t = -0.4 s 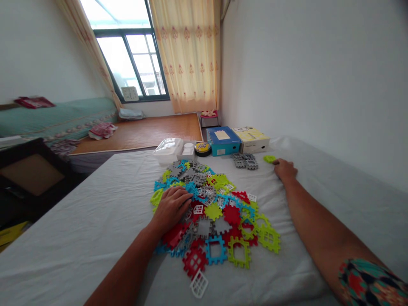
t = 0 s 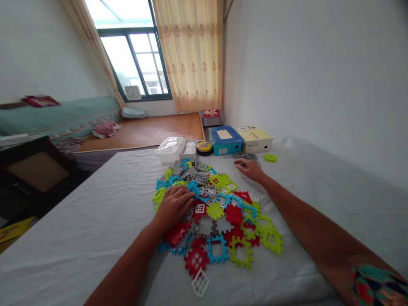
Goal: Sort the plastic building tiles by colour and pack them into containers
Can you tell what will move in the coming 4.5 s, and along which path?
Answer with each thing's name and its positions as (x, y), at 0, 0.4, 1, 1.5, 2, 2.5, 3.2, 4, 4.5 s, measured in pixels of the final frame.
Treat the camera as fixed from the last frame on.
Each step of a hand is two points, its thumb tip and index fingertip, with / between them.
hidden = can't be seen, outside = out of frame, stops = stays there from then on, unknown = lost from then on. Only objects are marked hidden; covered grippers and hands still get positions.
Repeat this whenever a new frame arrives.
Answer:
small lime green tile: (214, 179) (219, 178) (272, 160) (271, 162) (271, 162) (271, 162) (271, 162) hidden hidden
lime green toothed tile: (224, 180) (224, 180) (224, 180) (224, 180) (224, 180) (224, 180) (277, 160) stops
left hand: (192, 200)/(195, 196) (188, 197)/(191, 194) (154, 181)/(158, 179) (158, 183)/(161, 181) (160, 183)/(162, 182) (161, 184)/(164, 183) (162, 185)/(165, 183) stops
right hand: (239, 166)/(235, 164) (222, 177)/(223, 176) (276, 162)/(280, 163) (268, 164)/(277, 163) (253, 160)/(254, 159) (227, 186)/(224, 179) (280, 162)/(285, 160) (251, 165)/(248, 160) (235, 192)/(229, 181)

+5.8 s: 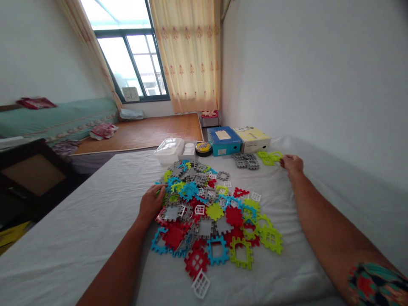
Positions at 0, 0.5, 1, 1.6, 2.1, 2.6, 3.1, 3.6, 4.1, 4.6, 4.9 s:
lime green frame tile: hidden (222, 190) (222, 190) (222, 190) (220, 188) (226, 182) (274, 158) (281, 164) (275, 161) (274, 165) (274, 165)

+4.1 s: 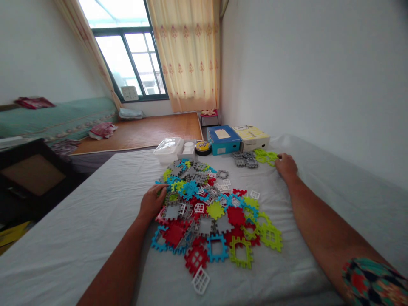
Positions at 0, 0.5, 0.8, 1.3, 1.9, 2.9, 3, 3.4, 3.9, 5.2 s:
lime green gear tile: (215, 210) (215, 210) (215, 210) (261, 155) (261, 154) hidden hidden hidden hidden hidden
left hand: (166, 189)/(169, 188) (166, 189)/(169, 188) (166, 189)/(169, 188) (166, 189)/(169, 188) (167, 189)/(169, 188) (167, 189)/(170, 187) (167, 189)/(170, 187) (173, 191)/(176, 190) (175, 197)/(184, 190) (203, 223)/(210, 214)
right hand: (279, 160)/(279, 156) (221, 211)/(211, 201) (222, 217)/(211, 207) (260, 159)/(264, 156) (269, 163)/(261, 161) (249, 207)/(243, 197) (243, 207)/(236, 196) (215, 187)/(212, 183) (200, 186)/(196, 184) (213, 201)/(211, 189)

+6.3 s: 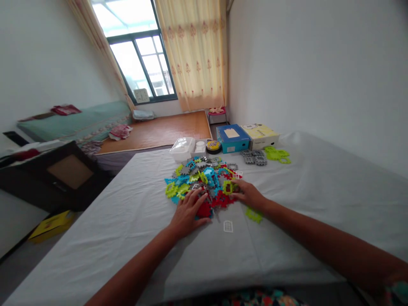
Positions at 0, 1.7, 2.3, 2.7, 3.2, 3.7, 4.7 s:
lime green cutout tile: hidden (234, 185) (234, 185) (234, 181) (274, 150) (272, 149) hidden
left hand: (208, 220)/(208, 195) (172, 179)/(175, 176) (173, 180)/(176, 177) (173, 180)/(177, 177) (191, 182)/(192, 175) (192, 184)/(193, 177) (197, 183)/(198, 174)
right hand: (231, 196)/(228, 183) (294, 155)/(293, 156) (240, 176)/(238, 173) (236, 181)/(236, 179) (276, 150)/(279, 149) (243, 161)/(242, 161) (220, 183)/(220, 185)

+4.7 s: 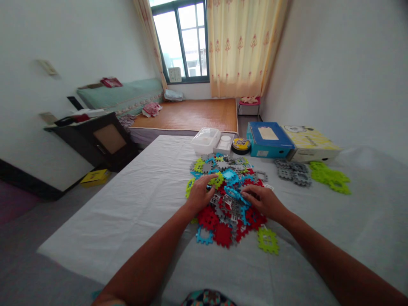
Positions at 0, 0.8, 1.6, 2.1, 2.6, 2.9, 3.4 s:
lime green cutout tile: (216, 180) (229, 187) hidden hidden hidden hidden hidden
lime green window tile: hidden hidden (219, 179) (217, 181) (229, 190) (254, 177) (332, 175)
left hand: (215, 187)/(218, 177) (221, 188)/(220, 182) (200, 174)/(203, 171) (211, 181)/(212, 171) (222, 191)/(225, 186) (220, 189)/(224, 183) (188, 173)/(190, 169)
right hand: (244, 196)/(242, 197) (245, 192)/(241, 186) unknown

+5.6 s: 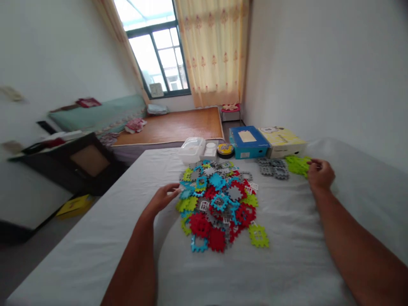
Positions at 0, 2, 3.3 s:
lime green toothed tile: (188, 204) (303, 163) (311, 163)
left hand: (180, 192)/(180, 188) (188, 199)/(190, 197) (194, 189)/(197, 186)

